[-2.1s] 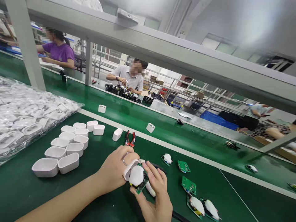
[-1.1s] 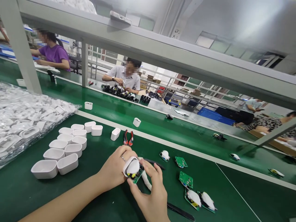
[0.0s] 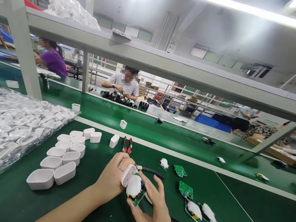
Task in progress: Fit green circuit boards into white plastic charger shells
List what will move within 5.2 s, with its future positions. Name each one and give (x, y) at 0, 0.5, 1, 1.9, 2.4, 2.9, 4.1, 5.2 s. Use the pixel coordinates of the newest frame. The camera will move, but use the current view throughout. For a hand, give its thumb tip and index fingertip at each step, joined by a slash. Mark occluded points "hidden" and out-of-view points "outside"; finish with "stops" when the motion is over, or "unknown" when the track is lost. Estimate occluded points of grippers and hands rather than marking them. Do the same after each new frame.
white plastic charger shell: (129, 175) (130, 176) (129, 176) (134, 182) (146, 183) (165, 191) (146, 190) (141, 134)
green circuit board with white pad: hidden hidden (132, 181) (136, 185) (149, 185) (164, 190) (143, 188) (141, 132)
left hand: (128, 173)/(135, 169) (129, 174)/(136, 169) (128, 177)/(137, 170) (133, 181)/(137, 171) (135, 196)/(137, 162) (133, 177)/(139, 178) (129, 171)/(126, 183) (119, 161)/(121, 141)
right hand: (134, 195)/(142, 178) (135, 193)/(143, 176) (132, 189)/(139, 176) (127, 191)/(132, 176) (127, 191)/(134, 171) (137, 183)/(142, 166) (132, 189)/(137, 171) (136, 144)/(137, 134)

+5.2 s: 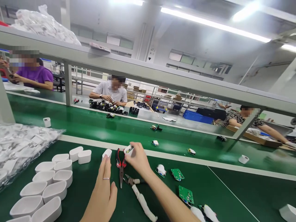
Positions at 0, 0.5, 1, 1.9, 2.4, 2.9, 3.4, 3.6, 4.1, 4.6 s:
white plastic charger shell: (129, 150) (116, 138) stops
green circuit board with white pad: (129, 149) (116, 136) (116, 136) (116, 136) hidden hidden hidden hidden hidden hidden
white plastic charger shell: (107, 154) (107, 154) (106, 154) (127, 187) (127, 188) (127, 190) (128, 192) stops
green circuit board with white pad: (155, 143) (147, 149) (139, 155) (146, 179) (136, 193) (134, 194) stops
left hand: (111, 182)/(112, 157) (103, 176)/(107, 162) (105, 164)/(106, 152) (135, 207)/(131, 174) (130, 201)/(134, 178) (131, 200)/(135, 179) (131, 203)/(135, 182) (132, 202)/(134, 181) (133, 204)/(135, 183) (132, 202)/(136, 182)
right hand: (128, 156)/(128, 145) (146, 133)/(148, 133) (137, 151)/(136, 151) (148, 190)/(146, 169) (138, 202)/(138, 184) (138, 202)/(136, 185) stops

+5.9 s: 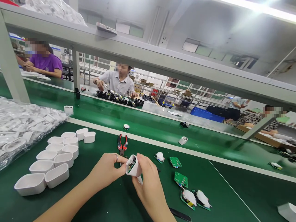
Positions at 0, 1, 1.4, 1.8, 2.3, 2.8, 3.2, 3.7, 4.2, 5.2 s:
white plastic charger shell: (134, 166) (121, 167) (130, 121) (117, 120) stops
green circuit board with white pad: (131, 165) (123, 168) (139, 125) (136, 122) hidden hidden hidden hidden hidden hidden
white plastic charger shell: (89, 137) (89, 137) (89, 137) (89, 137) (92, 131) (113, 146) (117, 153) (124, 163) (125, 168) (126, 169)
green circuit board with white pad: (126, 126) (126, 126) (126, 126) (95, 110) (97, 109) (126, 160) (143, 164) (144, 159) (131, 169) (124, 172)
left hand: (127, 164)/(134, 166) (123, 165)/(124, 163) (128, 162)/(128, 161) unknown
right hand: (139, 172)/(135, 155) (135, 174)/(129, 159) (138, 124)/(141, 123) (109, 116)/(111, 113) (120, 116)/(119, 117) (145, 154)/(142, 155) (145, 158)/(140, 159) (148, 162)/(149, 153) (136, 179)/(136, 164) (133, 179)/(129, 165)

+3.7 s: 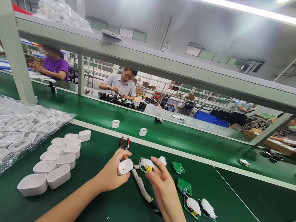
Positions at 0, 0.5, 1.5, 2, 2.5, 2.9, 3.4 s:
white plastic charger shell: (125, 166) (126, 172) (127, 174) (126, 175) (127, 175) (137, 173) (134, 173)
green circuit board with white pad: (146, 165) (132, 173) (124, 176) (126, 179) (125, 177) (137, 174) (131, 171)
left hand: (126, 172)/(131, 158) (125, 181)/(134, 163) (126, 175)/(132, 172) (127, 180)/(134, 173) (131, 187)/(135, 168) (131, 169)/(133, 157) (127, 172)/(131, 160)
right hand: (150, 167)/(151, 157) (138, 184)/(138, 169) (134, 185)/(130, 170) (131, 184)/(129, 169) (122, 196)/(125, 174) (136, 181)/(140, 162) (142, 182)/(136, 162)

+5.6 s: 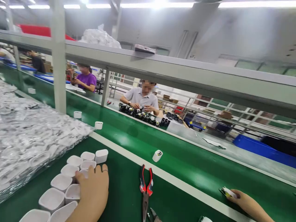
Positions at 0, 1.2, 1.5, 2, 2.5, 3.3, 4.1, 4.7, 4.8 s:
white plastic charger shell: (88, 166) hidden hidden hidden hidden hidden hidden (215, 212) (196, 188)
green circuit board with white pad: (228, 193) hidden hidden hidden hidden hidden hidden (193, 186) (186, 175)
left hand: (96, 179)/(104, 167) outside/(154, 221) outside/(152, 214) outside outside outside outside outside outside/(136, 206)
right hand: (227, 175)/(230, 179) outside outside outside outside outside outside (173, 170)/(177, 165) (173, 164)/(176, 162)

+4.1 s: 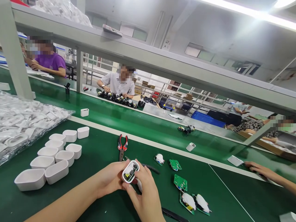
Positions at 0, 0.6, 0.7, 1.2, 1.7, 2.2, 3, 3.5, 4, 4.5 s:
white plastic charger shell: (130, 171) (149, 125) (147, 125) (136, 127) stops
green circuit board with white pad: (130, 172) (148, 127) (147, 126) (139, 126) (139, 126) hidden hidden hidden hidden hidden
white plastic charger shell: (57, 171) (57, 171) (57, 171) (57, 171) (77, 174) (127, 189) (127, 166) stops
green circuit board with white pad: (159, 159) (159, 159) (159, 159) (159, 159) (160, 154) (158, 158) (152, 168) (148, 163) (138, 173) (135, 172)
left hand: (134, 159)/(139, 167) (127, 165)/(128, 161) (117, 158)/(118, 152) (99, 147)/(98, 141) (73, 175)/(87, 164) (125, 199)/(136, 177) (127, 165)/(129, 157) (126, 162)/(128, 155) (126, 162)/(129, 158) (127, 162)/(131, 161)
right hand: (129, 182)/(130, 171) (144, 130)/(148, 127) (145, 128)/(147, 128) (176, 138)/(173, 140) (158, 156)/(160, 151) (160, 156)/(154, 156) (154, 164)/(152, 164) (147, 169)/(148, 154) (138, 179)/(139, 166) (133, 181)/(134, 165)

